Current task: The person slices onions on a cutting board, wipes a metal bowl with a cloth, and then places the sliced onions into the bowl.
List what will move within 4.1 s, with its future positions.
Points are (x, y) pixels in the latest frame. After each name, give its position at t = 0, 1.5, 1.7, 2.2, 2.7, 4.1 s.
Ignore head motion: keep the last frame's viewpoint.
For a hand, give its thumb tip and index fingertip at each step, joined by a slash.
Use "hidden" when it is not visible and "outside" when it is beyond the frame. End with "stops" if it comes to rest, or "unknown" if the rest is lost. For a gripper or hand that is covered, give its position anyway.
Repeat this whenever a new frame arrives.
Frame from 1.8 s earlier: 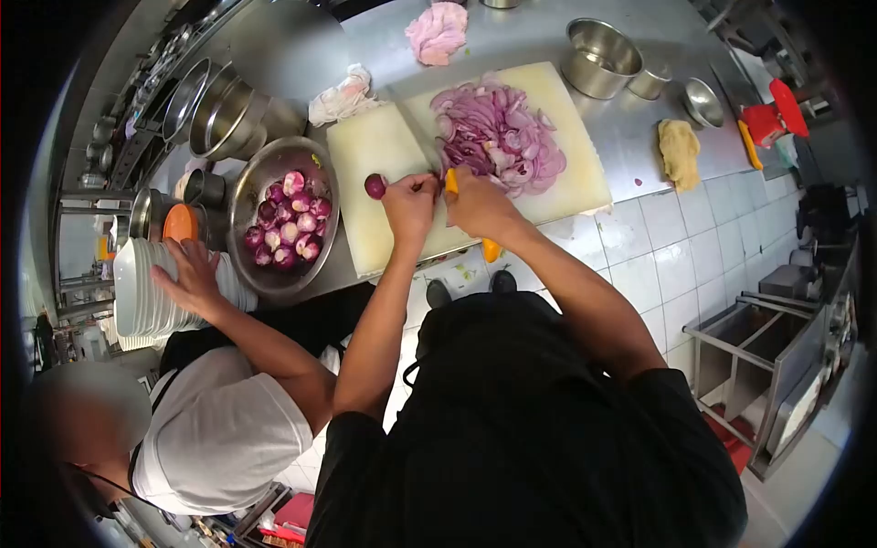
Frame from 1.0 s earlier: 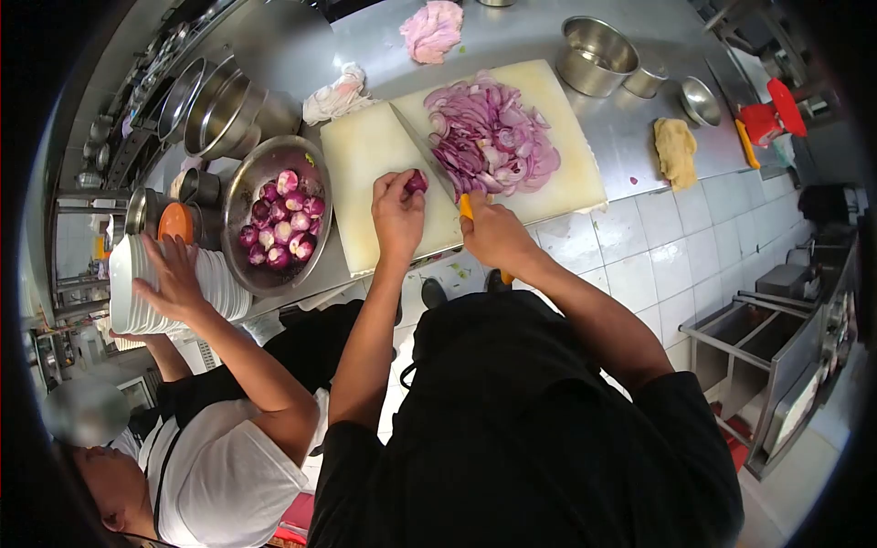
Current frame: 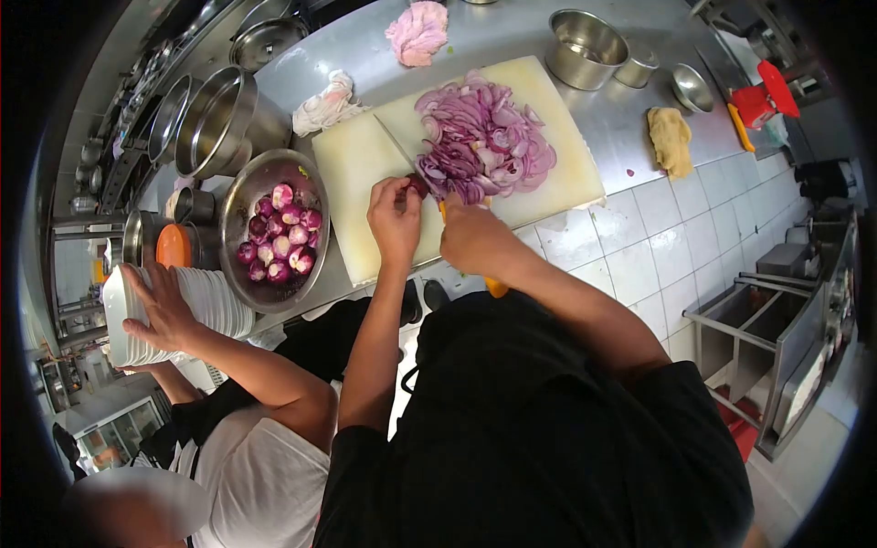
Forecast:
chef's knife with orange handle: (428, 182) (428, 179) (426, 179) (429, 179) (423, 162) (420, 181)
right hand: (450, 229)/(457, 213) (456, 226)/(460, 209) (452, 229)/(455, 211) (457, 230)/(461, 212) (445, 204)/(450, 192) (441, 221)/(445, 203)

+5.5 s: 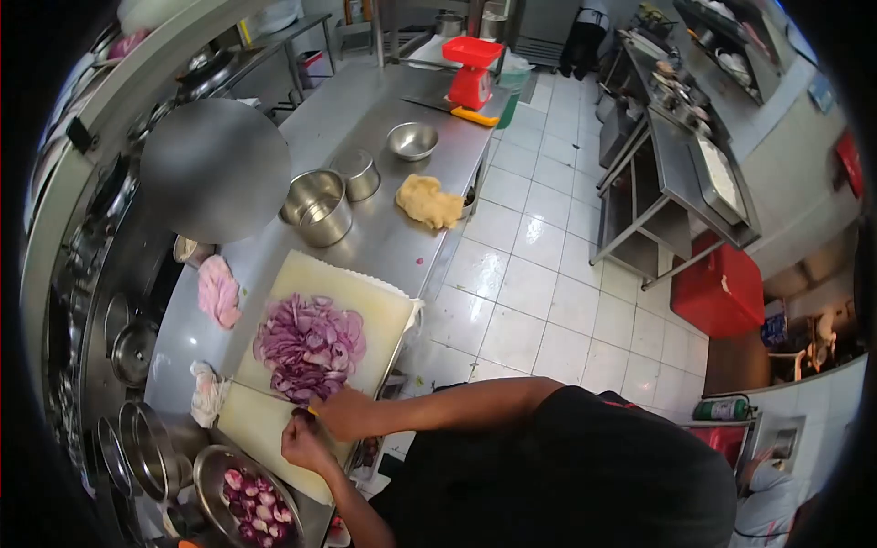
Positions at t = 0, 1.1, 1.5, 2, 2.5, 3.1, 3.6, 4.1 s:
right hand: (335, 423)/(322, 400) (348, 428)/(339, 411) (350, 427)/(340, 414) (335, 420)/(326, 407) (321, 408)/(316, 395) (336, 428)/(331, 415) (328, 410)/(320, 398) (331, 423)/(326, 411)

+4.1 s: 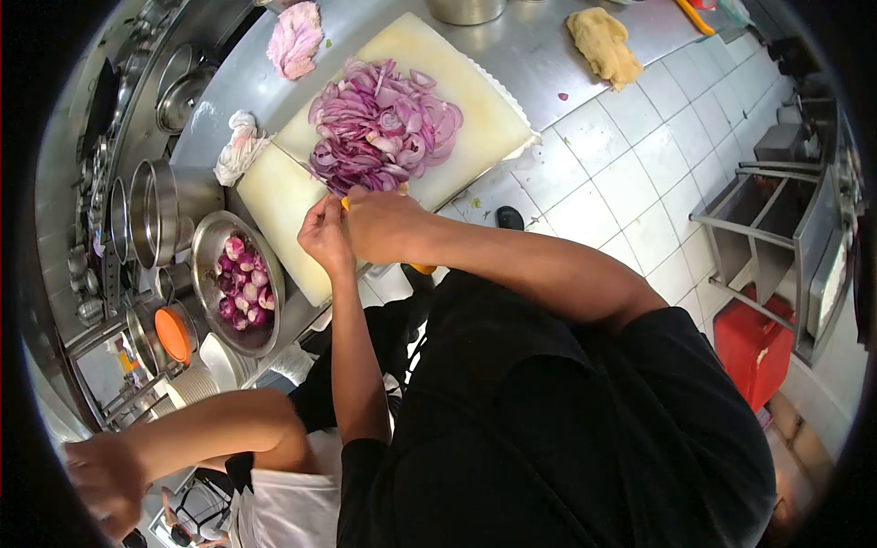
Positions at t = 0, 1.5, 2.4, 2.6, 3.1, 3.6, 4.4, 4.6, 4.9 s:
chef's knife with orange handle: (330, 190) (333, 191) (338, 186) (337, 186) (339, 178) (355, 147) (323, 209) (324, 223) (338, 201)
left hand: (331, 197)/(332, 194) (331, 197)/(332, 192) (330, 201)/(328, 191) (331, 202)/(327, 191) (332, 201)/(327, 193) (365, 166)/(349, 162) (239, 275)/(229, 273) (235, 256)/(217, 252) (240, 248)/(224, 239)
right hand: (363, 234)/(364, 214) (352, 227)/(358, 211) (356, 233)/(360, 209) (355, 225)/(355, 201) (361, 219)/(360, 193) (405, 184)/(401, 160) (366, 244)/(352, 211) (365, 250)/(353, 220) (378, 234)/(367, 202)

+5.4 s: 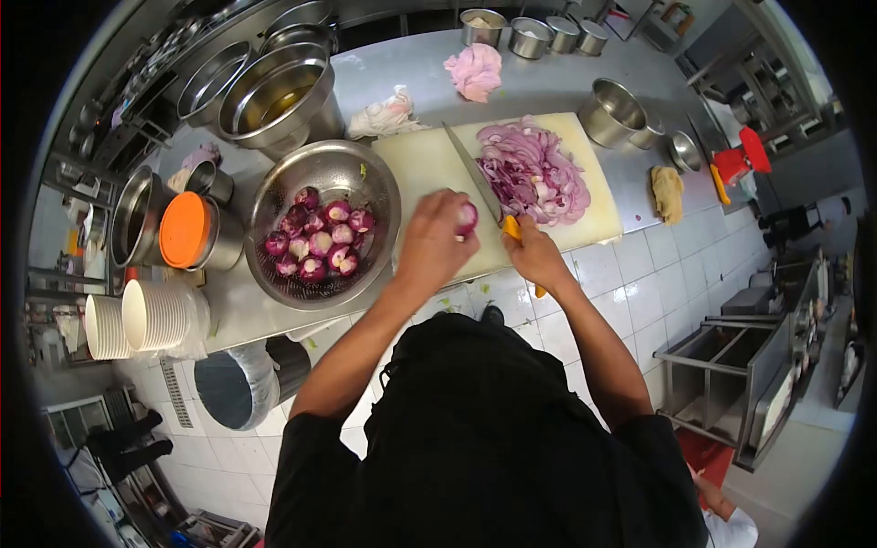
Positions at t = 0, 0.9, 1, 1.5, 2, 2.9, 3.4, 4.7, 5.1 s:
chef's knife with orange handle: (495, 204) (478, 205) (474, 203) (476, 204) (534, 185) (502, 225) (478, 190) (477, 197) (477, 208)
peeled red onion: (465, 215) (465, 207) (465, 204) (451, 206) (483, 191) (469, 211) stops
left hand: (467, 230)/(462, 201) (465, 214)/(458, 203) (462, 213)/(456, 203) (459, 214)/(448, 194) (490, 200)/(495, 182) (470, 217)/(466, 202) (471, 214)/(468, 203) (461, 208)/(461, 205) (461, 208)/(461, 205)
right hand: (506, 235)/(515, 223) (500, 247)/(506, 236) (495, 247)/(498, 234) (491, 231)/(501, 218) (544, 222)/(552, 216) (521, 260)/(530, 250) (494, 221)/(503, 213) (494, 232)/(501, 224) (488, 242)/(499, 231)

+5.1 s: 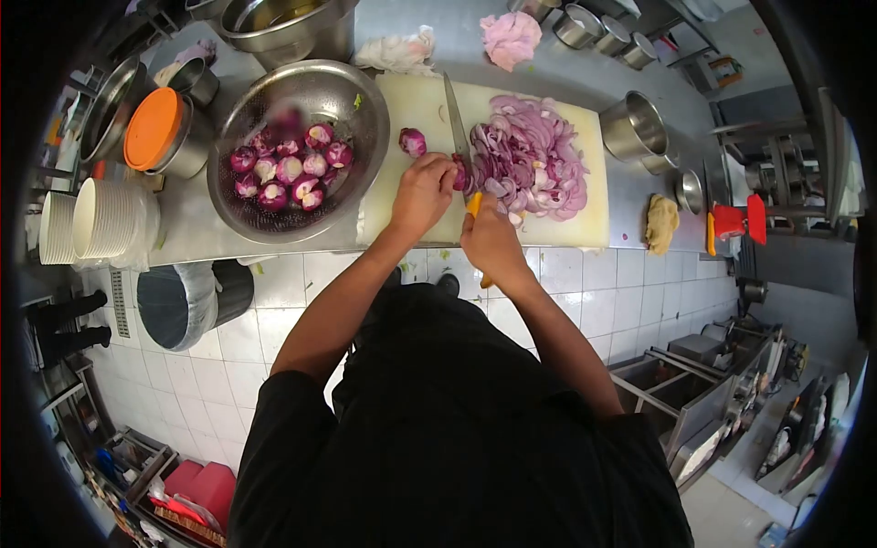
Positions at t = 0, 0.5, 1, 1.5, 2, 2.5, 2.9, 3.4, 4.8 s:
chef's knife with orange handle: (469, 175) (476, 188) (482, 164) (486, 189) (478, 163) (479, 169) (472, 176) (478, 184) (481, 180)
peeled red onion half: (411, 141) (411, 141) (411, 141) (411, 141) (411, 141) (411, 141) (411, 141) (411, 141) (444, 166)
left hand: (452, 171)/(453, 168) (451, 172)/(453, 168) (461, 173)/(473, 167) (458, 173)/(460, 179) (458, 173)/(459, 176) (458, 175)/(461, 176) (456, 173)/(458, 174) (455, 174)/(459, 174) (449, 172)/(447, 157)
right hand: (470, 214)/(485, 207) (483, 228)/(493, 219) (490, 200)/(502, 190) (495, 232)/(505, 221) (485, 203)/(493, 196) (487, 209)/(496, 200) (478, 218)/(489, 209) (489, 225)/(498, 214) (487, 219)/(499, 207)

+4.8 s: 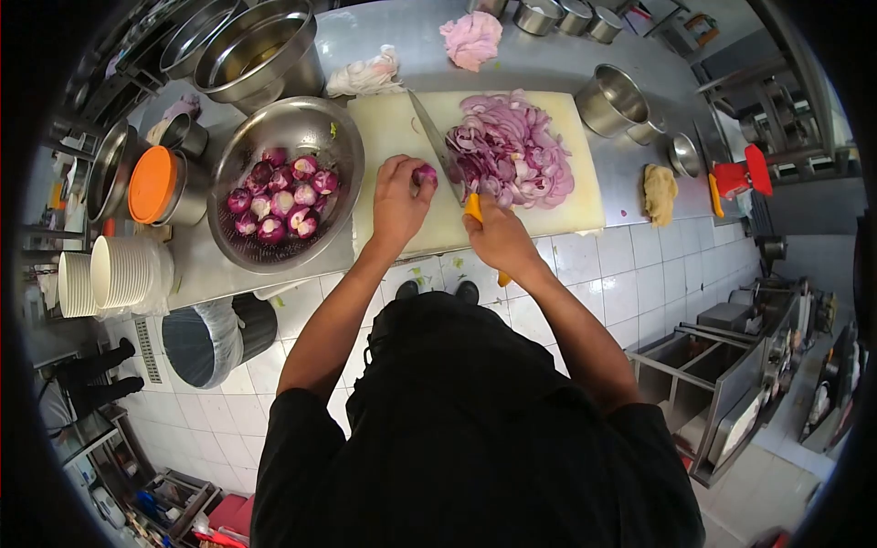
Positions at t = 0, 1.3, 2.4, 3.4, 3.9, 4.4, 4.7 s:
chef's knife with orange handle: (459, 182) (443, 176) (444, 178) (450, 190) (441, 175) (445, 182) (436, 170)
right hand: (470, 219)/(482, 204) (457, 212)/(467, 198) (456, 216)/(468, 208) (466, 229)/(476, 214) (454, 214)/(464, 206) (456, 219)/(468, 209) (447, 211)/(457, 200)

